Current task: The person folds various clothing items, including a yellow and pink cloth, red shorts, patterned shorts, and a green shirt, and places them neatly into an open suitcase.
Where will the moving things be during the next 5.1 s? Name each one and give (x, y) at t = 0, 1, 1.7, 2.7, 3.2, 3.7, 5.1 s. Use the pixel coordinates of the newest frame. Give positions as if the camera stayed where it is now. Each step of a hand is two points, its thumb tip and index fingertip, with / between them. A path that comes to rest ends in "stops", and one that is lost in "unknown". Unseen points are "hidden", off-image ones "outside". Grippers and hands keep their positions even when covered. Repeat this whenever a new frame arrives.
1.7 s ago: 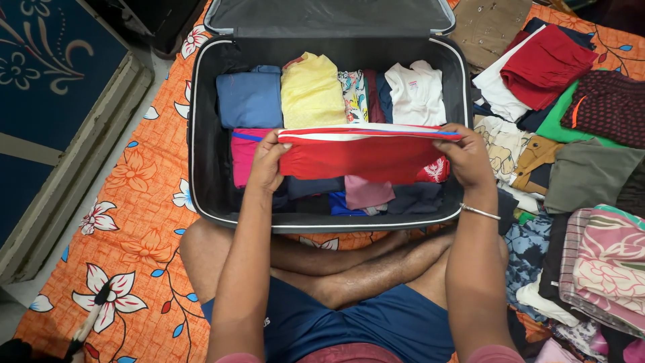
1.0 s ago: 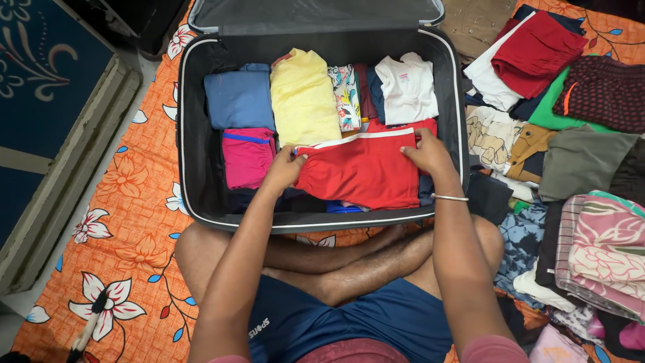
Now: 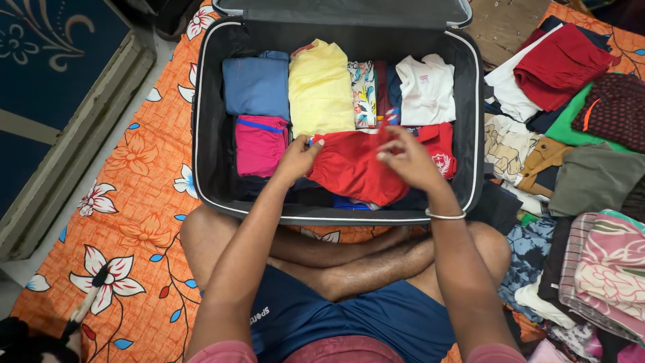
red shorts with blue and white stripes: (357, 166) (366, 168) (365, 165) (369, 149) (415, 132) (407, 97) (382, 85)
cream cartoon-print pants: (507, 147) (507, 147) (507, 147) (507, 147) (507, 147) (507, 147) (508, 132)
left hand: (322, 142)/(315, 147) (346, 167)/(353, 152) (350, 164)/(341, 154) (367, 147)/(360, 123) (354, 134)/(343, 120) (346, 134)/(334, 122) (373, 159)/(366, 135)
right hand: (380, 159)/(384, 134) (380, 157)/(391, 150) (382, 163)/(390, 145) (376, 148)/(377, 132) (413, 136)/(433, 106) (408, 101)/(425, 72) (498, 140)/(504, 152)

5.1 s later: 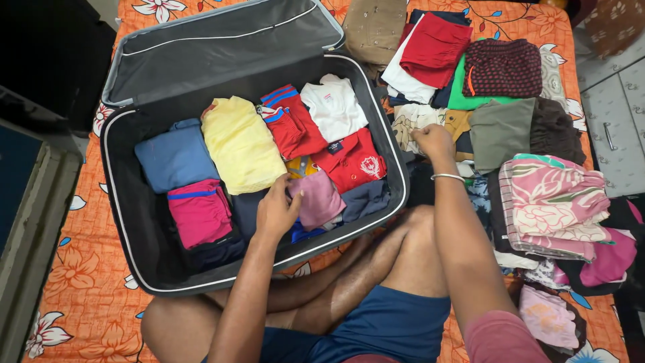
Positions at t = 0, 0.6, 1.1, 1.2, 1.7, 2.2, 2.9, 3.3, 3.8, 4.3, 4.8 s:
cream cartoon-print pants: (415, 125) (502, 67) (390, 183) (362, 196) (325, 227) (294, 218) (309, 253) (303, 246) (305, 246) (260, 238) (289, 216)
left hand: (301, 194)/(287, 174) (296, 193)/(284, 173) (293, 194)/(279, 174) (295, 195)/(282, 176) (303, 250)/(307, 217) (275, 229)/(278, 212) (289, 289)/(303, 255) (267, 269)/(267, 243) (294, 274)/(285, 262) (157, 276)/(149, 270) (191, 228)/(186, 225)
right hand: (413, 134)/(423, 141) (516, 99)/(517, 96) (457, 170)/(435, 153) (414, 172)/(395, 159) (354, 187)/(345, 186) (292, 253)/(297, 234) (324, 266)/(309, 230) (327, 255)/(328, 246) (314, 261)/(313, 243) (342, 215)/(333, 207) (356, 181)/(357, 173)

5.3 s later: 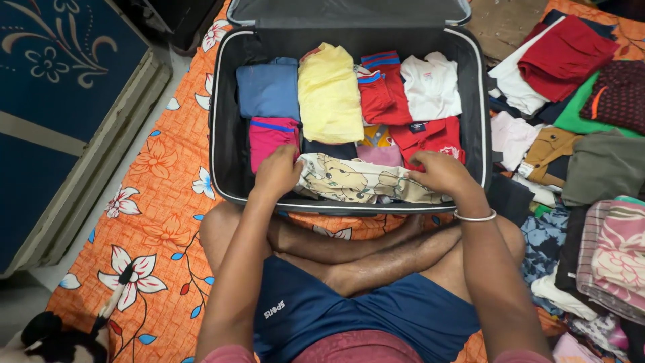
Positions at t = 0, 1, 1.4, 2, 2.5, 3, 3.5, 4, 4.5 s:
cream cartoon-print pants: (361, 179) (350, 160) (340, 156) (355, 145) (349, 148) (343, 147) (348, 147) stops
left hand: (302, 162)/(294, 150) (283, 123)/(285, 127) (278, 119)/(279, 127) (271, 117)/(273, 125) (286, 137)/(266, 132) (279, 137)/(267, 136) (273, 146)/(260, 139) (329, 191)/(332, 162) (323, 184)/(324, 156)
right hand: (410, 175)/(413, 162) (442, 150)/(445, 150) (411, 183)/(412, 166) (451, 122)/(452, 121) (381, 191)/(389, 187) (378, 190)/(377, 184) (424, 164)/(428, 161) (426, 146)/(429, 146) (428, 144)/(433, 144)

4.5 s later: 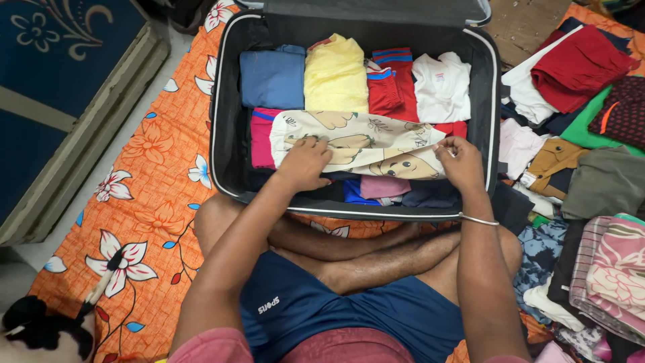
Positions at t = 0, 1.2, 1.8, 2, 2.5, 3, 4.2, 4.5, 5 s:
cream cartoon-print pants: (357, 144) (363, 148) (360, 139) (359, 138) (355, 136) (353, 138) (367, 159) (352, 161) (354, 161)
left hand: (326, 183)/(328, 154) (305, 137)/(291, 138) (301, 126)/(280, 106) (290, 128)/(282, 111) (288, 116)/(281, 109) (289, 130)/(286, 121) (315, 156)/(317, 147) (316, 155)/(320, 145) (318, 154)/(322, 144)
right hand: (436, 147)/(440, 147) (439, 146)/(447, 148) (427, 146)/(442, 128) (426, 146)/(442, 127) (436, 142)/(445, 133) (429, 145)/(440, 132) (434, 148)/(449, 132) (395, 150)/(397, 137) (398, 162)/(413, 143)

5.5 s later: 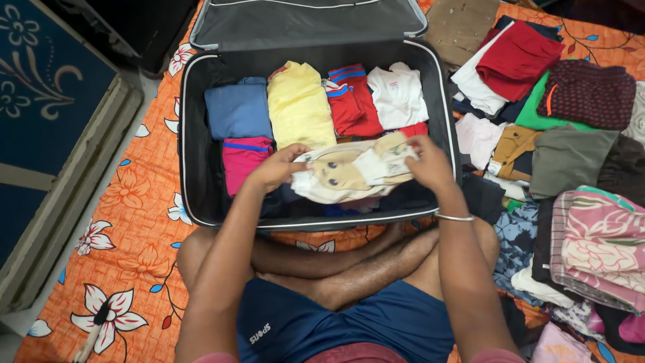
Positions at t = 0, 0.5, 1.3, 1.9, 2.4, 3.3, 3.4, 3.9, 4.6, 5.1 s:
cream cartoon-print pants: (353, 168) (372, 158) (361, 161) (361, 160) (389, 160) (383, 158) (381, 158) (394, 156) (373, 157) (419, 146)
left hand: (310, 167)/(312, 156) (335, 155)/(331, 146) (327, 157)/(323, 150) (328, 154)/(323, 145) (383, 149)/(378, 136) (367, 169)/(353, 157) (367, 170)/(353, 156) (371, 159)/(350, 138) (362, 150)/(365, 147) (357, 150)/(344, 142)
right hand: (407, 161)/(410, 145) (378, 178)/(377, 159) (382, 161)/(385, 151) (376, 160)/(376, 154) (405, 140)/(409, 139) (402, 152)/(416, 144) (400, 155)/(416, 144) (399, 153)/(403, 143) (393, 149)/(391, 137) (434, 139)/(443, 121)

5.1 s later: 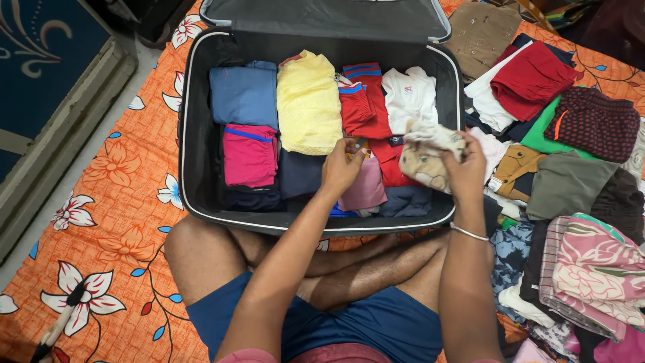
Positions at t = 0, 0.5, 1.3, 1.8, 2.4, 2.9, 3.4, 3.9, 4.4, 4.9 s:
cream cartoon-print pants: (430, 156) (413, 161) (418, 154) (429, 148) (429, 148) (429, 148) (429, 148) (429, 148) (429, 148) hidden
pale pink garment: (492, 149) (492, 149) (492, 149) (492, 149) (484, 139) (526, 129) (390, 165) (376, 190) (372, 181) (376, 161)
left hand: (364, 151)/(351, 141) (365, 155)/(352, 142) (368, 162)/(356, 143) (368, 170)/(356, 150) (375, 173)/(367, 151) (378, 168)/(372, 144) (368, 157)/(371, 150) (369, 159)/(365, 159) (360, 151)/(363, 150) (347, 138)/(353, 136)
right hand: (442, 150)/(454, 132) (430, 151)/(435, 131) (388, 171)/(410, 135) (437, 154)/(445, 141) (456, 152)/(467, 137) (556, 149)/(560, 131) (402, 140)/(395, 134) (378, 166)/(375, 150) (408, 170)/(401, 163) (405, 153)/(411, 136)

